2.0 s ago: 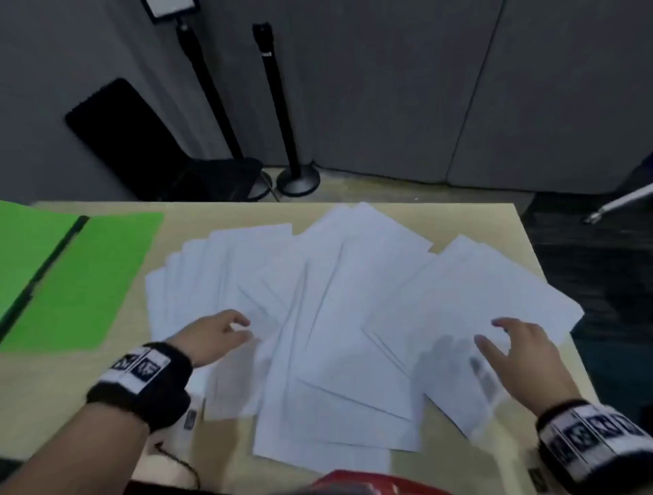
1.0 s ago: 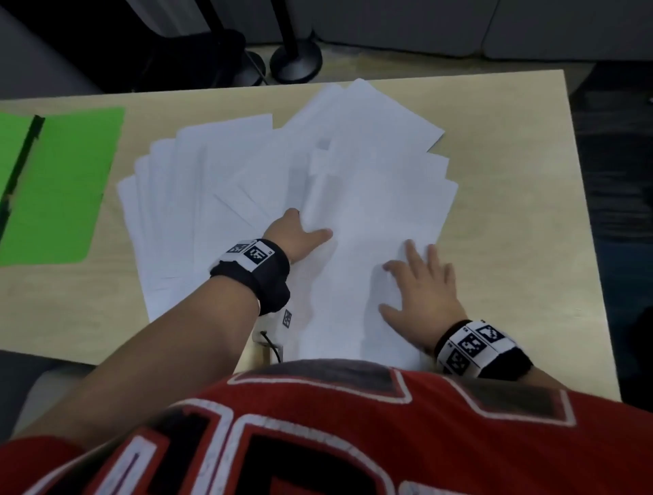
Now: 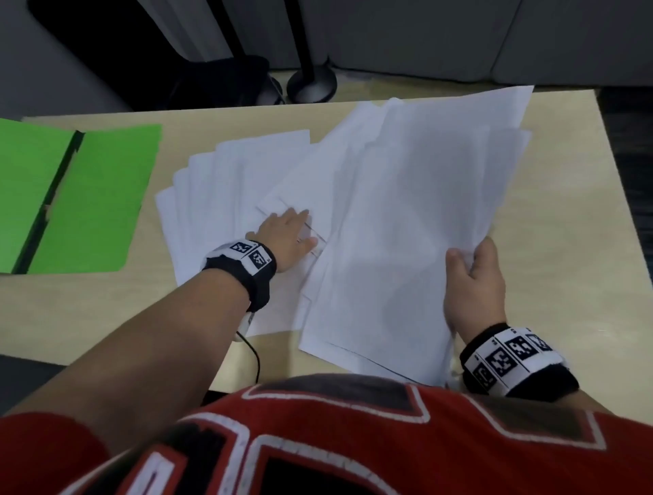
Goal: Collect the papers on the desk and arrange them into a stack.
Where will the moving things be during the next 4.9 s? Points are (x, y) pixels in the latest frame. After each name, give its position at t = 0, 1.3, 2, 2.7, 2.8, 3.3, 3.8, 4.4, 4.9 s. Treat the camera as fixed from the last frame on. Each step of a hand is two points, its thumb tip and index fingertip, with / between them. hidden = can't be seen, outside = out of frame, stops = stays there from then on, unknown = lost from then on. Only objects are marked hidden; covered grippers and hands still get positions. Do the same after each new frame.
white paper sheets: (393, 240) (350, 225) (355, 233) (331, 161) (323, 196) (337, 196) (342, 202) (339, 181) (340, 195)
left hand: (315, 238)/(305, 212) (309, 245)/(314, 224) (305, 249)/(309, 238) (284, 225)/(264, 197) (279, 213)/(256, 182) (277, 205)/(268, 192) (279, 206)/(268, 174) (278, 209)/(280, 199) (285, 231)/(286, 207)
right hand: (457, 248)/(457, 249) (389, 248)/(387, 222) (398, 242)/(400, 223) (382, 232)/(423, 186) (381, 232)/(422, 182) (409, 217)/(410, 187) (398, 215)/(431, 180) (399, 224)/(391, 210) (392, 249)/(385, 218)

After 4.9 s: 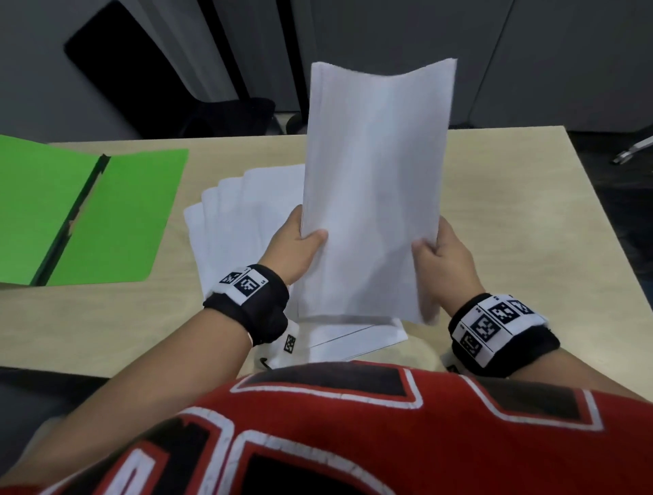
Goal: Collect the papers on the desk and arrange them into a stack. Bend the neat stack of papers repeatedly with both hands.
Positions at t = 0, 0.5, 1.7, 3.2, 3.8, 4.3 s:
white paper sheets: (373, 199) (333, 264) (312, 245) (369, 175) (364, 190) (357, 186)
left hand: (325, 230)/(324, 210) (282, 236)/(272, 257) (219, 236)/(194, 242) (318, 232)/(315, 208) (310, 189)/(300, 165) (297, 176)/(291, 139)
right hand: (421, 244)/(412, 218) (398, 275)/(382, 261) (361, 258)/(356, 232) (408, 220)/(430, 186) (424, 212)/(449, 176) (407, 206)/(427, 166)

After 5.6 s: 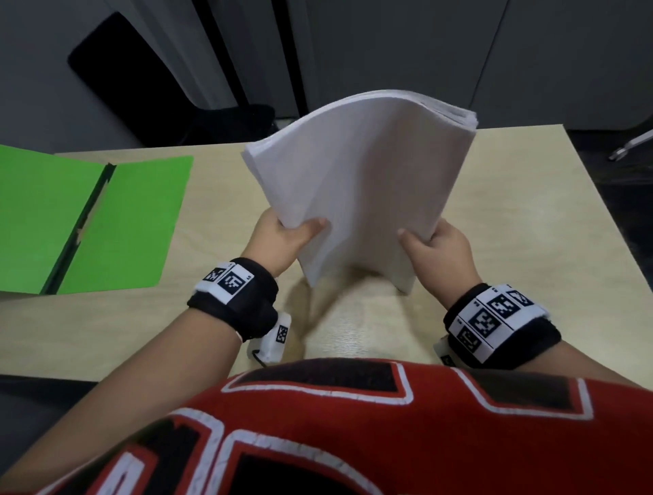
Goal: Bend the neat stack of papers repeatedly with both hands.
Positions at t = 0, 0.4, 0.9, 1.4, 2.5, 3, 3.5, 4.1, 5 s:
white paper sheets: (362, 189) (369, 189) (375, 187) (368, 186) (352, 203) (363, 191) (356, 178) (356, 193) (371, 171)
left hand: (328, 215)/(325, 201) (330, 205)/(325, 189) (334, 198)/(336, 189) (314, 215)/(316, 210) (264, 205)/(263, 182) (291, 208)/(286, 192) (291, 209)/(282, 190) (287, 213)/(282, 205) (326, 180)/(319, 162)
right hand: (401, 226)/(400, 218) (408, 217)/(408, 207) (416, 205)/(414, 196) (401, 235)/(408, 219) (428, 215)/(429, 215) (429, 214)/(430, 209) (426, 209)/(422, 213) (414, 223)/(421, 214) (415, 188)/(412, 188)

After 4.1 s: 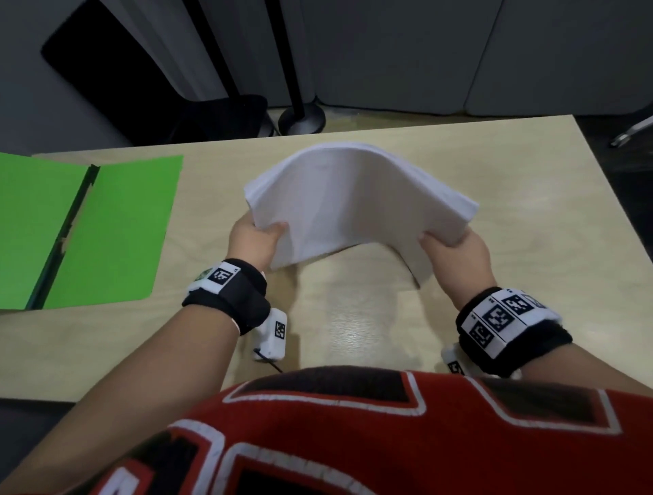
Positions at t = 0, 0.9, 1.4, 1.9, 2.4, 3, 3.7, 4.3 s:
white paper sheets: (359, 199) (378, 179) (387, 178) (378, 183) (391, 167) (388, 172) (371, 201) (266, 209)
left hand: (285, 221)/(279, 212) (328, 191)/(319, 169) (340, 188)/(342, 204) (333, 206)/(336, 213) (329, 212)/(324, 228) (330, 236)/(332, 237) (315, 251)/(308, 225) (213, 249)/(215, 227)
right hand: (423, 231)/(430, 221) (426, 198)/(423, 199) (433, 193)/(430, 170) (417, 211)/(410, 189) (425, 209)/(419, 208) (427, 244)/(431, 259) (403, 260)/(395, 237) (305, 247)/(300, 225)

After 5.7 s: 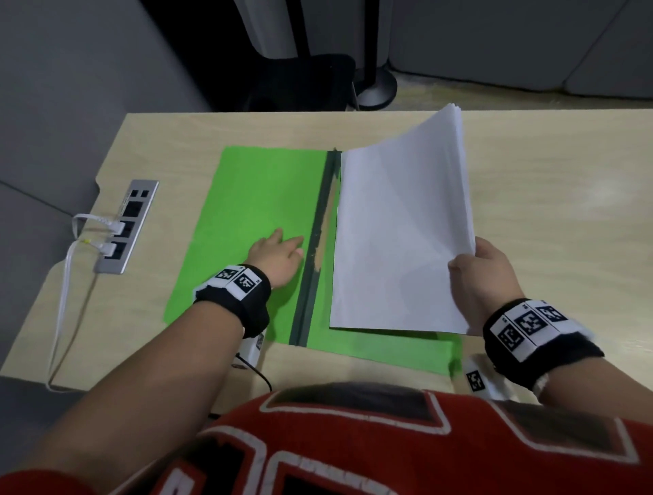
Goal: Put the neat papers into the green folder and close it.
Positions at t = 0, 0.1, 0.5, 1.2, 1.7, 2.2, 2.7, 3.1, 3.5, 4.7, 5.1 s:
white paper sheets: (401, 235) (400, 236) (401, 251) (403, 249) (403, 249) (405, 247) (407, 246) (407, 245) (409, 248) hidden hidden
green folder: (318, 248) (328, 249) (331, 246) (331, 246) (331, 246) (335, 243) (334, 243) (332, 246) (342, 262) (402, 252) (366, 249)
left hand: (302, 246)/(300, 233) (312, 249)/(310, 236) (313, 252)/(312, 235) (251, 258)/(191, 243) (250, 253)/(190, 243) (253, 254)/(193, 246) (233, 234)/(180, 229) (222, 214)/(179, 202) (291, 206)/(242, 163) (356, 289)/(325, 286) (308, 286)/(284, 275)
right hand: (459, 267)/(446, 251) (458, 269)/(448, 254) (464, 282)/(454, 270) (462, 287)/(469, 276) (460, 286)/(468, 276) (461, 286)/(469, 276) (466, 279)/(475, 268) (464, 276)/(478, 267) (467, 277)/(484, 277) (470, 299)/(484, 312) (433, 296)/(446, 305)

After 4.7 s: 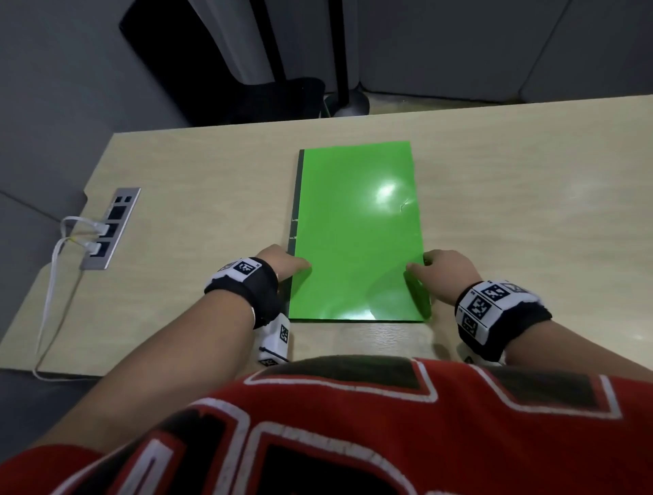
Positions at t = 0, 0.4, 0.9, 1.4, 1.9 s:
green folder: (356, 233) (326, 233) (230, 229) (190, 232) (192, 232)
left hand: (313, 262)/(288, 266) (273, 266)/(253, 260) (189, 251)/(164, 229) (251, 251)/(231, 226) (251, 255)/(233, 229)
right hand: (411, 264)/(427, 277) (379, 264)/(393, 273) (318, 263)/(332, 231) (312, 271)/(322, 236) (344, 266)/(353, 231)

